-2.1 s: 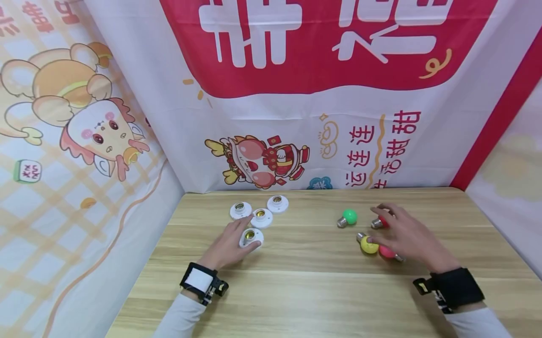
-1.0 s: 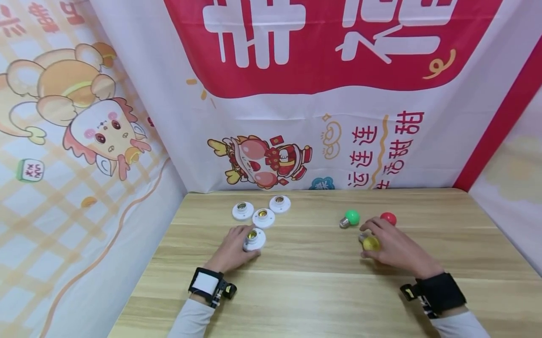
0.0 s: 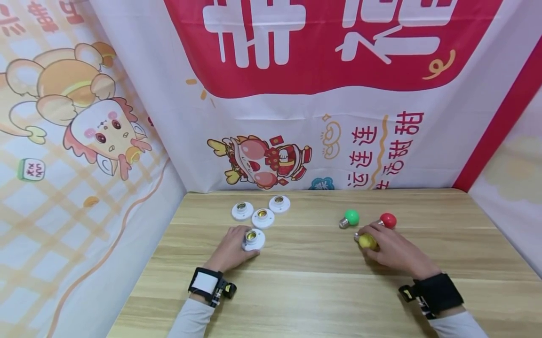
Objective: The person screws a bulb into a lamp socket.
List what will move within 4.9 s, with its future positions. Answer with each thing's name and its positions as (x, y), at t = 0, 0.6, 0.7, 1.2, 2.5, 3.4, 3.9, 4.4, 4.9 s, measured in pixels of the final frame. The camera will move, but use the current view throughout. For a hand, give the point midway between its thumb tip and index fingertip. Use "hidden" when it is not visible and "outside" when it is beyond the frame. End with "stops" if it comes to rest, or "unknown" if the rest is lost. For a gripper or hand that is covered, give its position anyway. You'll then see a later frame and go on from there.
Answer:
white lamp socket: (253, 238) (253, 239) (254, 239) (256, 237) (270, 236) (278, 237) (285, 238) (292, 239) (298, 241)
yellow light bulb: (367, 241) (368, 239) (368, 238) (366, 230) (356, 222) (349, 219) (345, 218) (343, 218) (340, 220)
left hand: (252, 239) (252, 240) (252, 240) (255, 238) (268, 235) (276, 237) (283, 238) (290, 240) (296, 242)
right hand: (357, 244) (358, 241) (358, 240) (357, 231) (346, 224) (339, 219) (335, 218) (333, 218) (330, 220)

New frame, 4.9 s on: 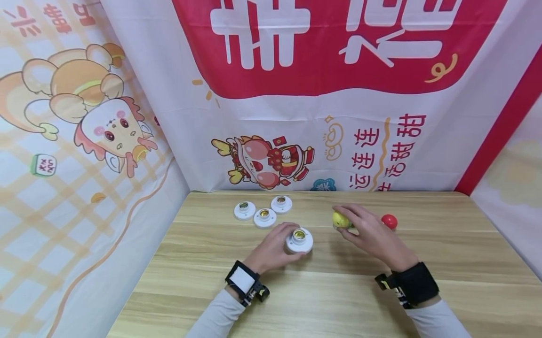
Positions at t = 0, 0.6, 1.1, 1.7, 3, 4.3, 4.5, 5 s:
white lamp socket: (300, 240) (309, 242) (312, 244) (317, 244) stops
yellow light bulb: (341, 220) (337, 219) (330, 219) (326, 221) (320, 230) stops
left hand: (298, 241) (306, 242) (311, 244) (315, 243) stops
right hand: (331, 220) (327, 220) (320, 220) (317, 222) (311, 231) stops

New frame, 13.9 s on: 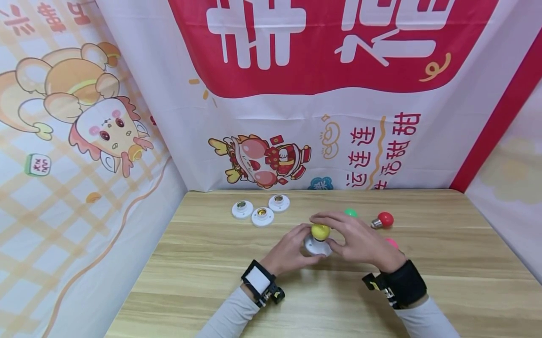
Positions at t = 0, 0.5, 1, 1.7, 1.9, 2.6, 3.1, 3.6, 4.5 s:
white lamp socket: (318, 246) (317, 245) (317, 244) (318, 244) (318, 245) (317, 243) (316, 241) (317, 241) (335, 241)
yellow light bulb: (320, 231) (320, 230) (320, 228) (321, 229) (320, 229) (320, 227) (320, 225) (320, 227) (338, 227)
left hand: (318, 242) (317, 241) (317, 240) (319, 241) (319, 240) (319, 240) (318, 238) (314, 240) (332, 240)
right hand: (314, 231) (314, 232) (315, 229) (314, 231) (314, 230) (312, 230) (311, 227) (313, 229) (332, 228)

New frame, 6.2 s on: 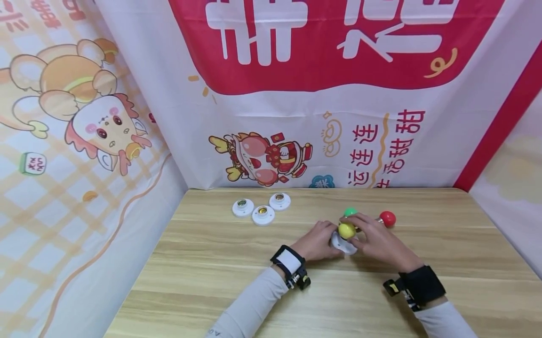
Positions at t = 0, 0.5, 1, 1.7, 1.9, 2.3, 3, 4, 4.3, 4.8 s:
left hand: (338, 242) (322, 242) (288, 234) (258, 219) (255, 216) (255, 216) (259, 217) (261, 220) stops
right hand: (341, 229) (346, 229) (364, 230) (378, 241) (380, 243) (383, 246) (381, 244) (382, 243) (381, 240) (378, 243)

